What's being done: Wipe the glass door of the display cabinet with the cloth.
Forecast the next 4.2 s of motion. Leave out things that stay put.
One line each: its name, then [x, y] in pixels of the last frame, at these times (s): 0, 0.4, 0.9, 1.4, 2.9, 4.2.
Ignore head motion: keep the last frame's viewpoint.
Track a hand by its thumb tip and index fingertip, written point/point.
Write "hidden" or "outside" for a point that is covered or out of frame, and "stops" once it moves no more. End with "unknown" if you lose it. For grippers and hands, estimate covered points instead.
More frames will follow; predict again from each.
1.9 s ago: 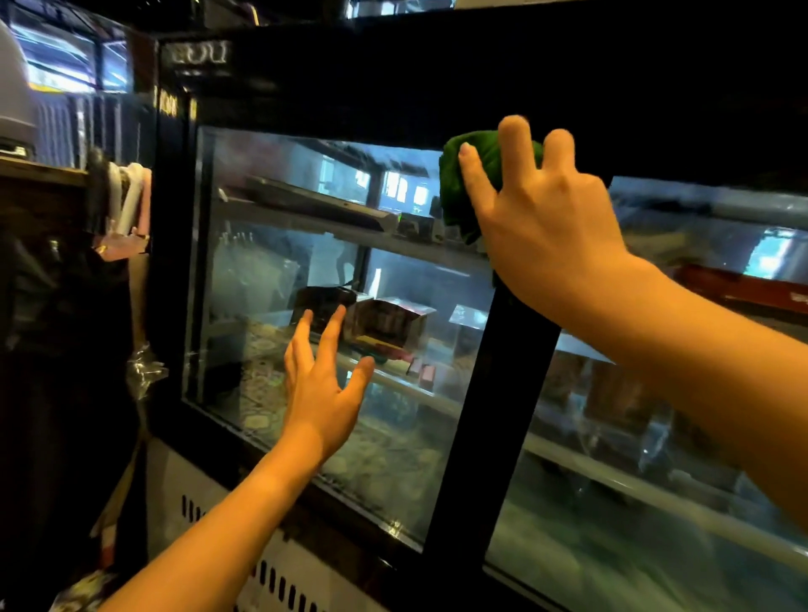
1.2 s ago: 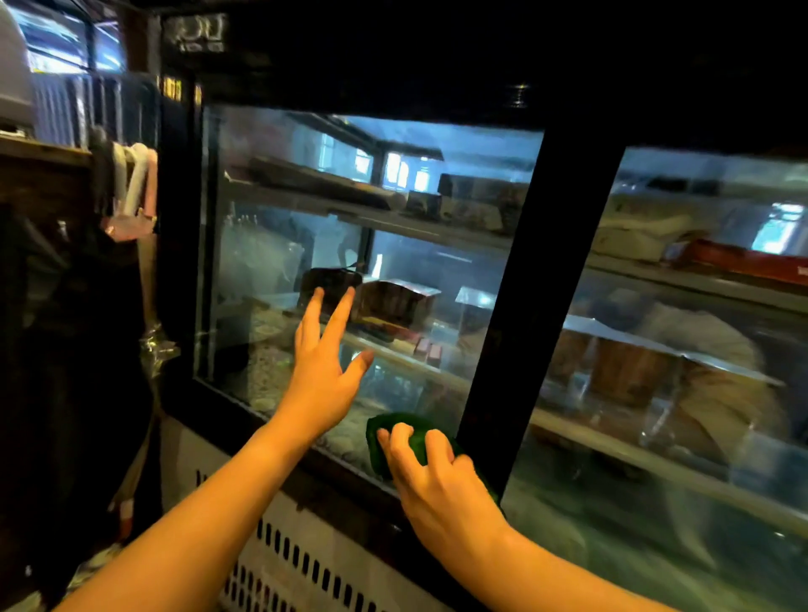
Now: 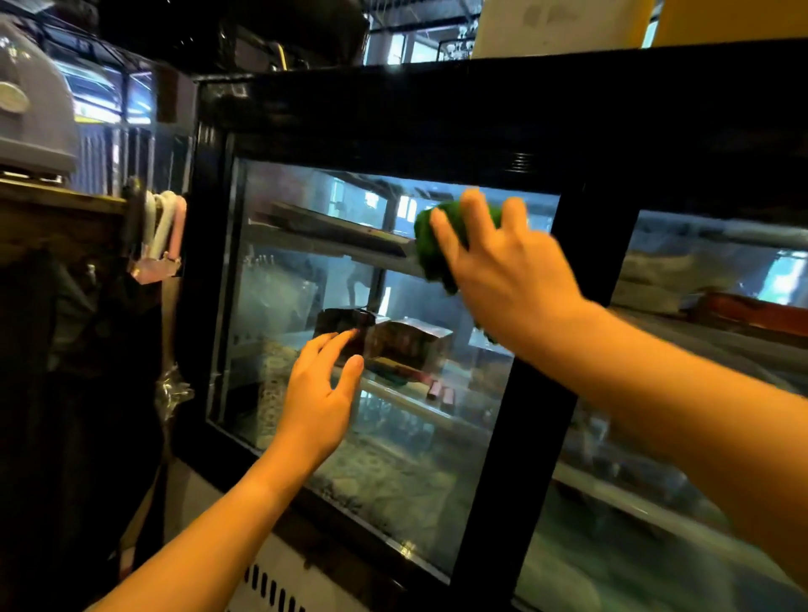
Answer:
green cleaning cloth: [448, 233] [444, 207] [368, 396] [333, 462] [367, 352] [340, 197]
left hand: [353, 359]/[351, 335] [350, 359]/[353, 334] [328, 405]/[340, 428] [333, 465]/[332, 460] [383, 371]/[373, 326] [355, 191]/[352, 159]
right hand: [473, 247]/[448, 193] [475, 218]/[452, 166] [367, 436]/[355, 398] [328, 532]/[315, 457] [408, 331]/[432, 263] [406, 332]/[424, 266]

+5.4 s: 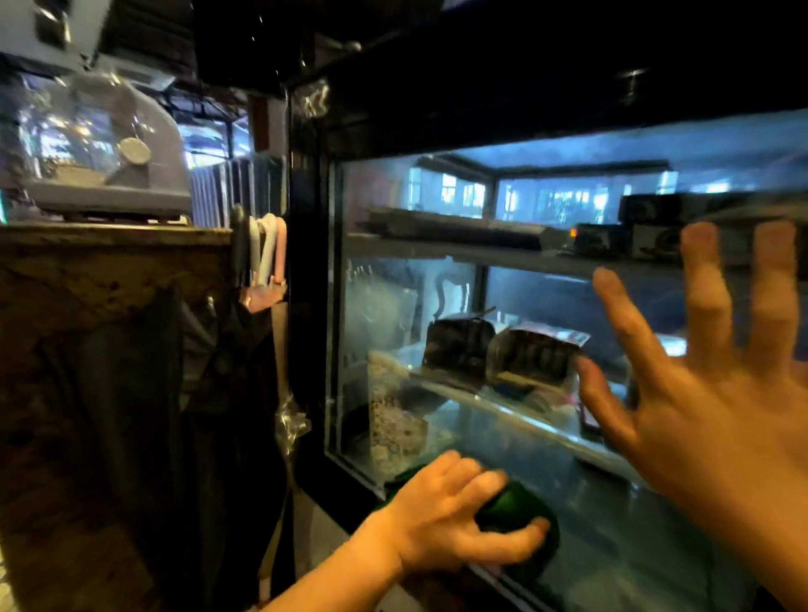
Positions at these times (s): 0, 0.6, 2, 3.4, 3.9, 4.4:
green cleaning cloth: [502, 515] [467, 189] [341, 231] [334, 254] [398, 329] [361, 415]
left hand: [511, 517]/[544, 523] [486, 194]/[493, 153] [334, 174]/[321, 160] [342, 262]/[335, 237] [406, 334]/[406, 307] [369, 421]/[364, 391]
right hand: [598, 353]/[623, 259] [596, 359]/[620, 268] [530, 339]/[546, 263] [526, 338]/[541, 261] [524, 334]/[535, 254] [512, 342]/[524, 268]

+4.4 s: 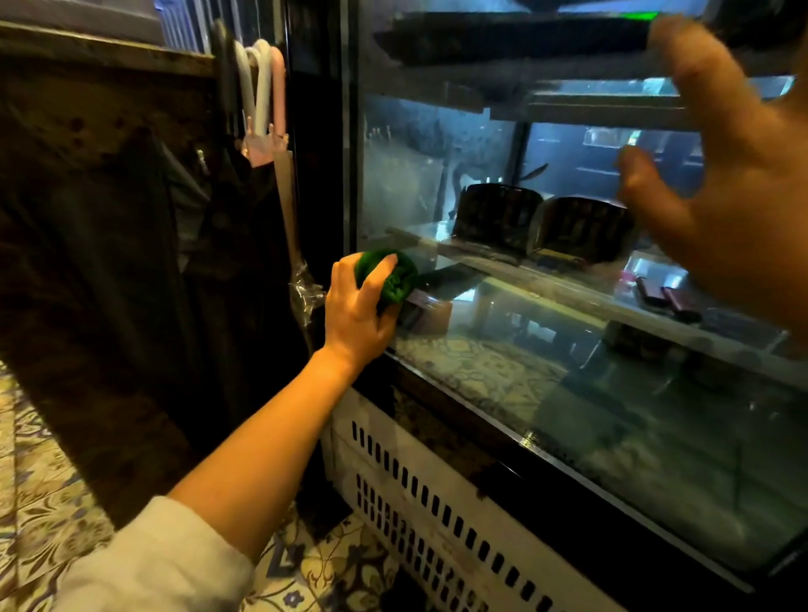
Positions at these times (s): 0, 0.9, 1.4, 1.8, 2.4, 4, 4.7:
green cleaning cloth: [386, 280] [516, 295] outside hidden hidden outside outside
left hand: [395, 288]/[390, 252] [543, 308]/[522, 264] outside unknown
right hand: [610, 155]/[646, 36] outside/[741, 430] outside unknown

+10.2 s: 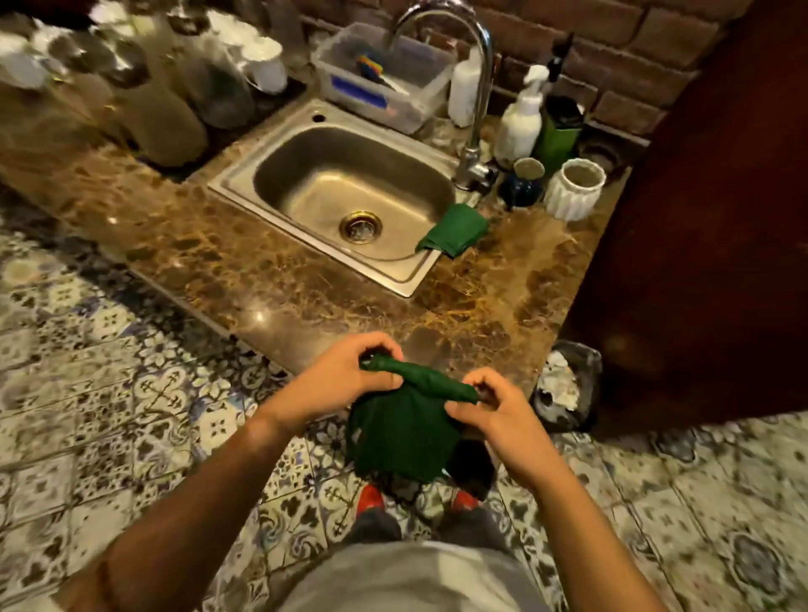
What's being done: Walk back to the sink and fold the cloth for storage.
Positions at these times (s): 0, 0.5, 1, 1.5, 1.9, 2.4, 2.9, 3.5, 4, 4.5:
green cleaning cloth: [408, 420] [421, 364] [431, 358] [432, 366] [436, 369] [424, 367] [429, 366] [426, 362] [424, 367] [417, 368]
left hand: [400, 379]/[400, 366] [397, 318]/[395, 302] [387, 328]/[394, 335] [425, 342]/[409, 343] [427, 350]/[427, 340] [364, 317]/[358, 313] [384, 331]/[391, 330] [376, 309]/[373, 317] [381, 346]/[367, 355] [361, 323]/[359, 322]
right hand: [443, 408]/[460, 403] [457, 343]/[472, 329] [410, 342]/[440, 346] [464, 360]/[459, 365] [444, 337]/[456, 356] [490, 377]/[488, 390] [486, 358]/[489, 352] [503, 351]/[515, 342] [471, 372]/[482, 378] [488, 357]/[496, 354]

